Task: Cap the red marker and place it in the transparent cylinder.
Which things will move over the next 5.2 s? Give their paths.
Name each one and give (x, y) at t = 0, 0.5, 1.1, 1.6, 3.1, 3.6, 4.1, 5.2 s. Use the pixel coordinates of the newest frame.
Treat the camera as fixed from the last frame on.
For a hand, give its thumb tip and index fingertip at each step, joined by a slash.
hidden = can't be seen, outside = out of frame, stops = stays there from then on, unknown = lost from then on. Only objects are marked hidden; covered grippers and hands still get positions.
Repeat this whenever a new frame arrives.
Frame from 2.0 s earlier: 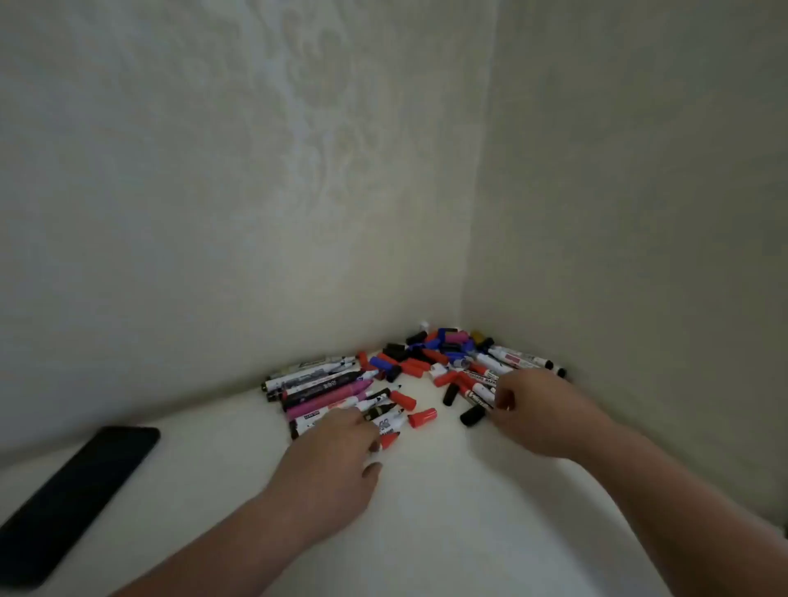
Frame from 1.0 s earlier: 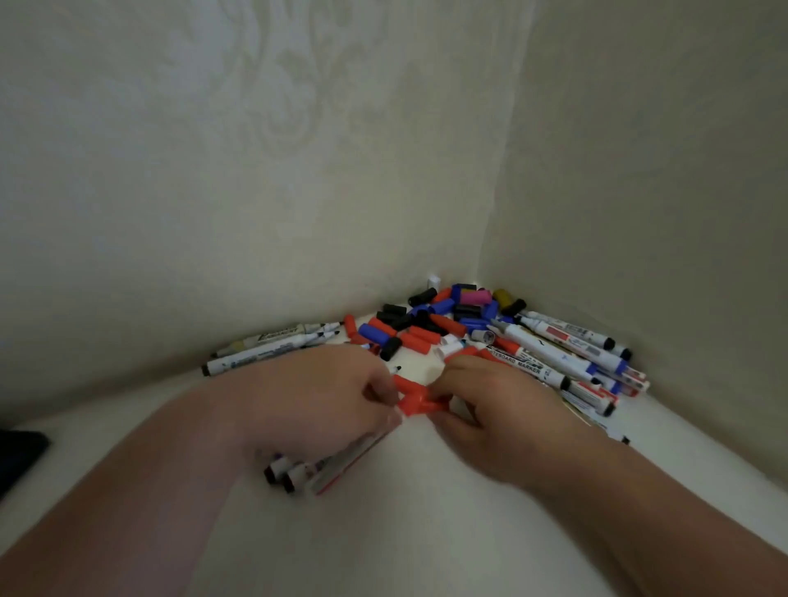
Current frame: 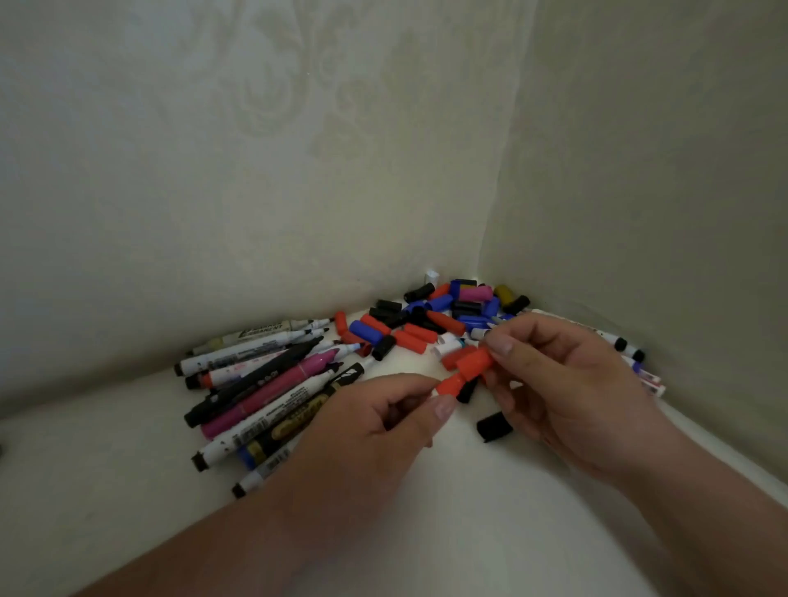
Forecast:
slim white marker with red tip: (441, 393) (437, 425) (421, 412) (384, 461) hidden hidden (330, 527) (488, 384)
red marker cap: (474, 362) (486, 395) (466, 375) (455, 412) hidden hidden hidden hidden
transparent plastic cylinder: hidden hidden hidden hidden outside outside (110, 372) (391, 512)
left hand: (450, 395)/(463, 405) (466, 432)/(463, 431) (450, 410)/(451, 402) (393, 357)/(398, 367) unknown
right hand: (485, 338)/(479, 358) (471, 405)/(462, 411) (437, 394)/(437, 407) (421, 436)/(427, 430) unknown

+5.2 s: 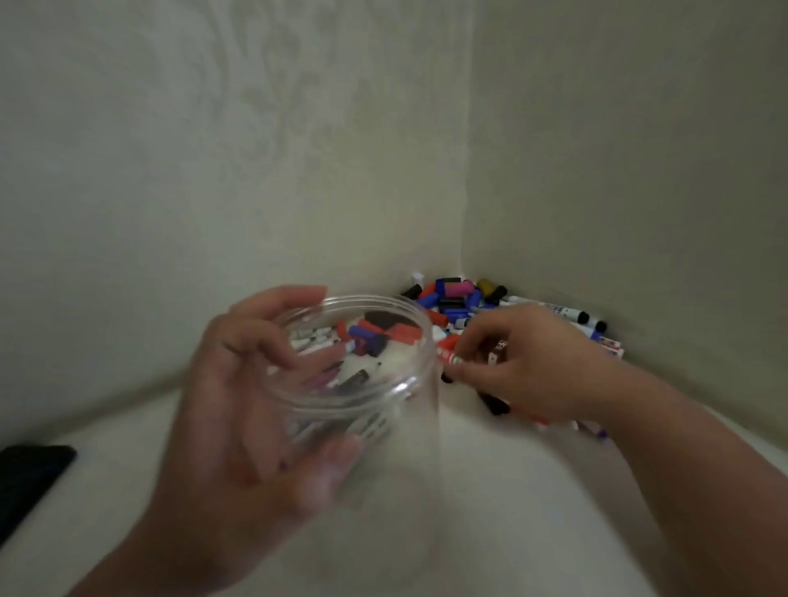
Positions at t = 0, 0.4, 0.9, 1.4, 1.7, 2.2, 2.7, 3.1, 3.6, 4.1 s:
slim white marker with red tip: (461, 361) (613, 200) (381, 366) (92, 379) (127, 376) (132, 383) stops
red marker cap: hidden (522, 263) (401, 423) (140, 407) (132, 411) (120, 418) stops
transparent plastic cylinder: (357, 437) (435, 389) (417, 384) (143, 346) (107, 371) (119, 372) stops
pair of white markers with black tips: (354, 440) (354, 440) (354, 440) (354, 440) (354, 440) (354, 440) (396, 422) (417, 422) (357, 382) (370, 401)
left hand: (372, 427)/(323, 302) (477, 503)/(423, 337) (471, 489)/(407, 345) (178, 441)/(104, 320) (141, 401)/(43, 337) (278, 443)/(259, 448) (391, 420)/(389, 410) (387, 510)/(395, 448) (330, 334)/(374, 316) (357, 358)/(395, 368)
right hand: (445, 365)/(461, 366) (630, 178)/(678, 141) (503, 256)/(485, 233) (342, 452)/(325, 415) (338, 455)/(323, 418) (422, 385)/(417, 382) (438, 358)/(442, 361) (431, 365)/(438, 371) (400, 406)/(399, 411) (450, 346)/(446, 353)

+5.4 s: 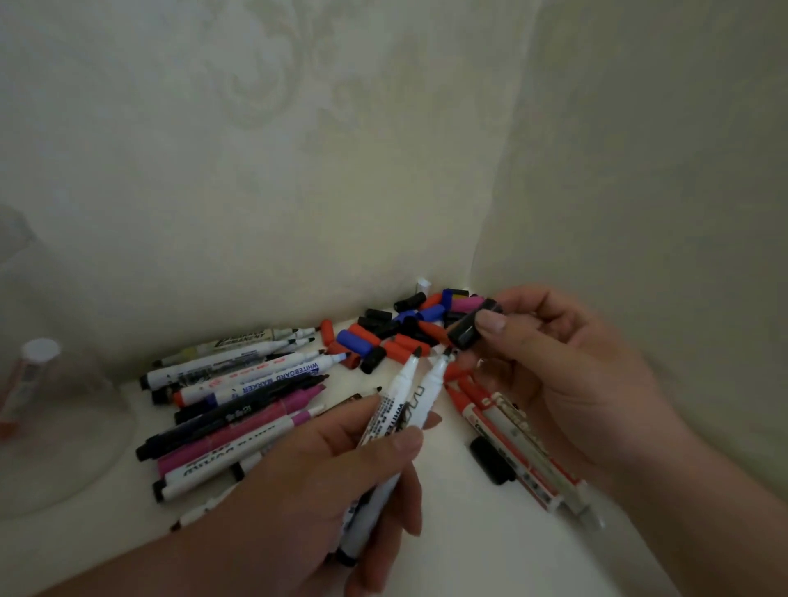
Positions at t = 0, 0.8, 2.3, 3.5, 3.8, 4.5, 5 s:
pair of white markers with black tips: (389, 449) (391, 451) (413, 464) (377, 462) (376, 462) (383, 482) (365, 495)
black marker cap: (473, 324) (492, 323) (501, 406) (516, 421) (511, 404) (485, 413) (541, 364)
left hand: (419, 434)/(456, 411) (427, 451)/(456, 428) (455, 484)/(458, 470) (388, 399)/(456, 441) (389, 404)/(459, 441) (416, 459)/(432, 491) (378, 442)/(375, 521)
right hand: (471, 327)/(481, 314) (504, 327)/(483, 303) (498, 425)/(473, 417) (498, 451)/(484, 430) (499, 440)/(482, 416) (489, 427)/(477, 418) (547, 353)/(550, 351)

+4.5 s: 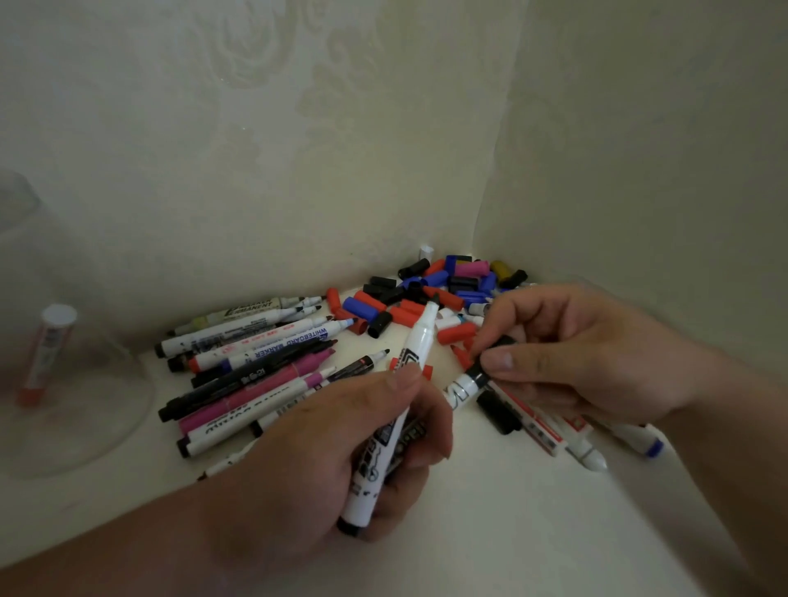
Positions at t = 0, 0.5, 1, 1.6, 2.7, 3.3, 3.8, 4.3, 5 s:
pair of white markers with black tips: (396, 425) (380, 438) (384, 406) (411, 427) (420, 491) (427, 431) (421, 428) (406, 418) (401, 404)
black marker cap: (492, 359) (546, 310) (452, 383) stops
wide black marker cap: (499, 411) (499, 411) (491, 390) (516, 340) (478, 387) (543, 379) (499, 411) (469, 393) (465, 340)
left hand: (428, 396)/(444, 432) (391, 382)/(391, 460) (453, 394)/(434, 408) (466, 452)/(450, 422) (497, 542)/(478, 495) (480, 457)/(489, 398) (480, 449)/(491, 399) (467, 432)/(474, 398) (399, 480)/(428, 446)
right hand: (496, 372)/(484, 367) (552, 299)/(555, 299) (443, 407)/(428, 348) (479, 357)/(480, 351) (482, 390)/(459, 395) (542, 387)/(522, 369) (509, 421)/(484, 396) (478, 397)/(464, 393) (442, 345)/(465, 340)

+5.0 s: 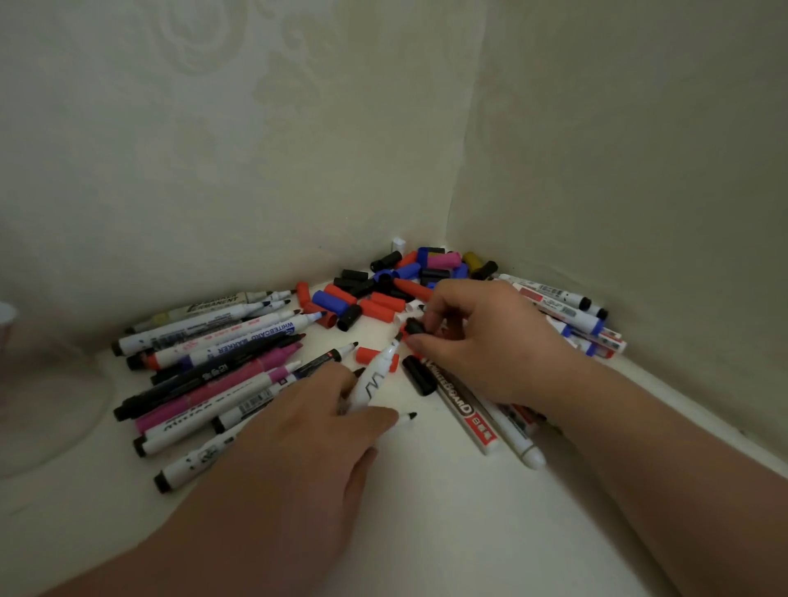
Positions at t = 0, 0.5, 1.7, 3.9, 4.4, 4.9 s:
pair of white markers with black tips: (367, 396) (398, 421) hidden hidden hidden hidden
wide black marker cap: (416, 330) (412, 356) stops
red and white whiteboard marker: (461, 404) (461, 404) (372, 399) hidden hidden hidden
red and white whiteboard marker: (508, 402) (508, 402) (492, 384) hidden hidden hidden
left hand: (364, 471)/(393, 437) (362, 459)/(373, 451) (396, 438)/(423, 423) unknown
right hand: (407, 337)/(429, 331) (418, 348)/(459, 356) (494, 379)/(527, 394) unknown

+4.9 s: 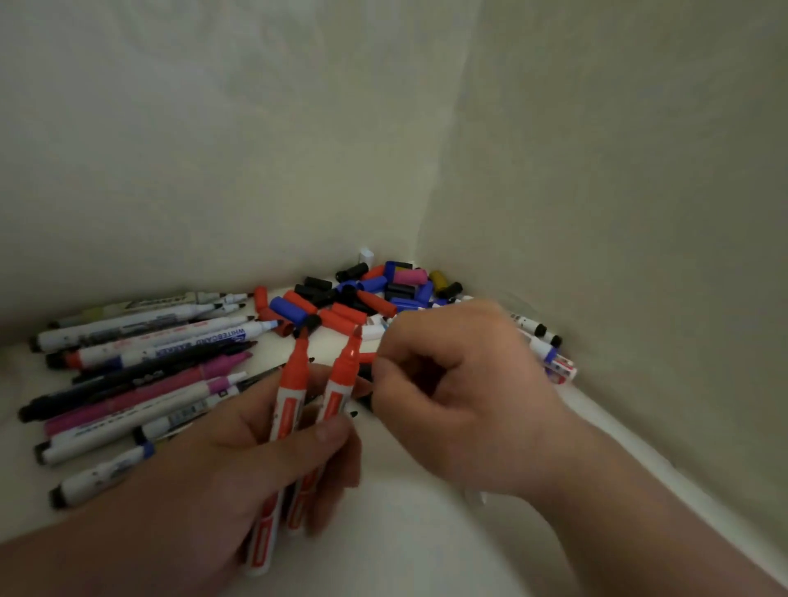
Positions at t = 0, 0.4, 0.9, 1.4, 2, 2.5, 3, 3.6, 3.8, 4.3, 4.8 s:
red and white whiteboard marker: hidden (282, 459) (277, 465) (278, 463) (278, 445) (303, 448) (283, 446) (270, 449) (279, 454) (280, 462) (305, 468)
red and white whiteboard marker: hidden (320, 431) (318, 428) (319, 428) (313, 424) (333, 437) (309, 432) (303, 434) (314, 440) (315, 456) (338, 453)
red and white whiteboard marker: (499, 390) (499, 390) (496, 389) (485, 359) (372, 404) (399, 439) (396, 416) (376, 427) (377, 431) (382, 441) (408, 465)
wide red marker cap: (336, 322) (336, 322) (336, 322) (336, 322) (336, 322) (336, 322) (366, 319) (437, 312) (427, 339) (401, 393) (430, 403)

